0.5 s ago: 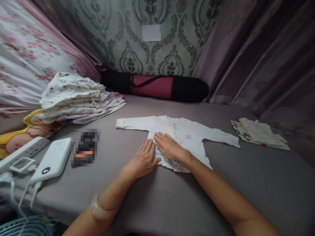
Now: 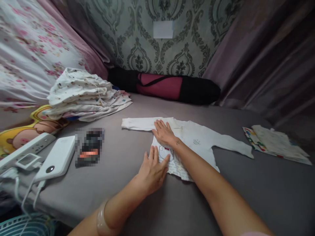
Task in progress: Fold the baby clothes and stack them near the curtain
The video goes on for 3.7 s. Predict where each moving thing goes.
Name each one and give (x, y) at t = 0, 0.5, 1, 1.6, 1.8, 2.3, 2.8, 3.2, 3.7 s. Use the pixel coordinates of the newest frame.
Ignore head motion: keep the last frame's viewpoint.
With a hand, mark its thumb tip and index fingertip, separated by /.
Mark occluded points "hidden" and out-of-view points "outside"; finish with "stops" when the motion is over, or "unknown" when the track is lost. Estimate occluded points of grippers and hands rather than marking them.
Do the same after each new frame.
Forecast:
left hand: (166, 168)/(168, 154) (165, 176)/(167, 166) (172, 154)/(177, 148) (195, 142)/(193, 133) (195, 142)/(193, 133) (180, 128)/(175, 120) (178, 127)/(176, 120) (185, 139)/(182, 130) (195, 159)/(190, 144)
right hand: (153, 130)/(154, 122) (151, 120)/(152, 114) (192, 146)/(190, 136) (194, 174)/(189, 157) (196, 193)/(187, 171) (188, 130)/(190, 123) (182, 128)/(185, 122) (197, 132)/(200, 126) (204, 155)/(201, 142)

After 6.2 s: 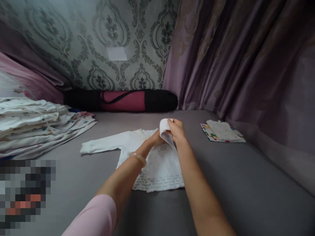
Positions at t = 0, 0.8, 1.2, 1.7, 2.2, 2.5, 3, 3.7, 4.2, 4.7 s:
white baby shirt with bear print: (152, 159) (151, 158) (150, 158) (148, 158) (148, 158) (148, 158) (148, 158) (149, 158) (147, 158) (145, 158)
left hand: (167, 137)/(169, 136) (143, 135)/(140, 129) (139, 136)/(138, 129) (144, 142)/(146, 134) (146, 142)/(144, 135) (144, 143)/(140, 135) (140, 138)/(138, 131) (90, 141)/(86, 143) unknown
right hand: (168, 120)/(166, 120) (168, 126)/(164, 125) (156, 138)/(154, 132) (148, 141)/(150, 134) (158, 137)/(163, 132) (162, 136)/(167, 132) (159, 135)/(165, 129) (135, 143)/(139, 135) (131, 140)/(134, 134) (120, 142)/(128, 132)

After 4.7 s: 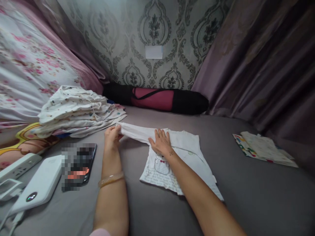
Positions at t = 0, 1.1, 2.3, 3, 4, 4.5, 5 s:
left hand: (121, 125)/(118, 125) (167, 123)/(170, 123) (158, 137)/(161, 130) (164, 138)/(164, 134) (167, 140)/(163, 133) (176, 141)/(176, 133) (172, 140)/(170, 132)
right hand: (150, 138)/(156, 130) (188, 131)/(181, 134) (194, 142)/(191, 136) (166, 140)/(169, 132) (191, 147)/(195, 141) (182, 141)/(181, 134) (181, 141)/(180, 135)

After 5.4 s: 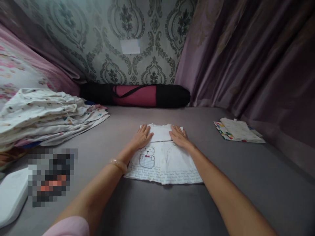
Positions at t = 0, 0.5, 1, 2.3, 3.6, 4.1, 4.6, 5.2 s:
white baby shirt with bear print: (163, 152) (163, 152) (164, 154) (164, 135) (162, 134) (162, 143) stops
left hand: (152, 134)/(149, 127) (139, 157)/(135, 152) (132, 164)/(137, 159) (142, 127)/(144, 125) (147, 131)/(143, 132) (143, 136)/(139, 131) (154, 137)/(157, 133) (152, 136)/(157, 136)
right hand: (171, 132)/(172, 126) (192, 156)/(192, 150) (197, 166)/(189, 162) (188, 129)/(183, 128) (179, 134)/(183, 134) (182, 139)/(186, 136) (168, 136)/(165, 131) (172, 137)/(169, 137)

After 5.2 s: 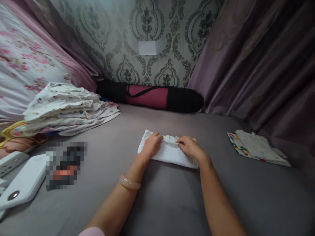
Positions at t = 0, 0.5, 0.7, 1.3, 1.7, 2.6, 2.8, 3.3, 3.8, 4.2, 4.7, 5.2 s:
left hand: (159, 140)/(164, 140) (158, 138)/(161, 130) (159, 138)/(160, 131) (165, 146)/(165, 139) (164, 145)/(160, 136) (170, 147)/(169, 141) (172, 150)/(170, 142) (169, 150)/(169, 142) (160, 148)/(160, 141) (156, 149)/(157, 141) (154, 147)/(155, 141) (151, 144)/(151, 136)
right hand: (180, 143)/(176, 143) (180, 138)/(178, 138) (180, 138)/(178, 136) (168, 147)/(167, 140) (172, 149)/(172, 140) (193, 154)/(196, 158) (193, 150)/(197, 152) (197, 154)/(198, 155) (179, 146)/(183, 138) (182, 148)/(185, 141) (170, 145)/(172, 138) (159, 143)/(162, 135)

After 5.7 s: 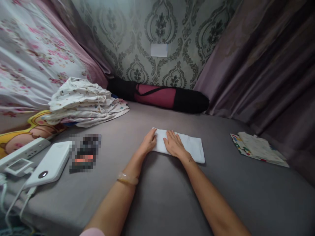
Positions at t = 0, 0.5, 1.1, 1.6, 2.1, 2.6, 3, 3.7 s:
left hand: (155, 136)/(158, 129) (149, 134)/(153, 128) (152, 127)/(154, 126) (167, 139)/(172, 133) (170, 139)/(168, 133) (168, 140)/(165, 132) (163, 139)/(159, 131) (169, 139)/(165, 132)
right hand: (164, 139)/(167, 132) (158, 139)/(162, 132) (152, 137)/(153, 130) (170, 141)/(170, 134) (175, 142)/(176, 135) (185, 144)/(184, 137) (188, 144)/(189, 138) (185, 142)/(187, 135)

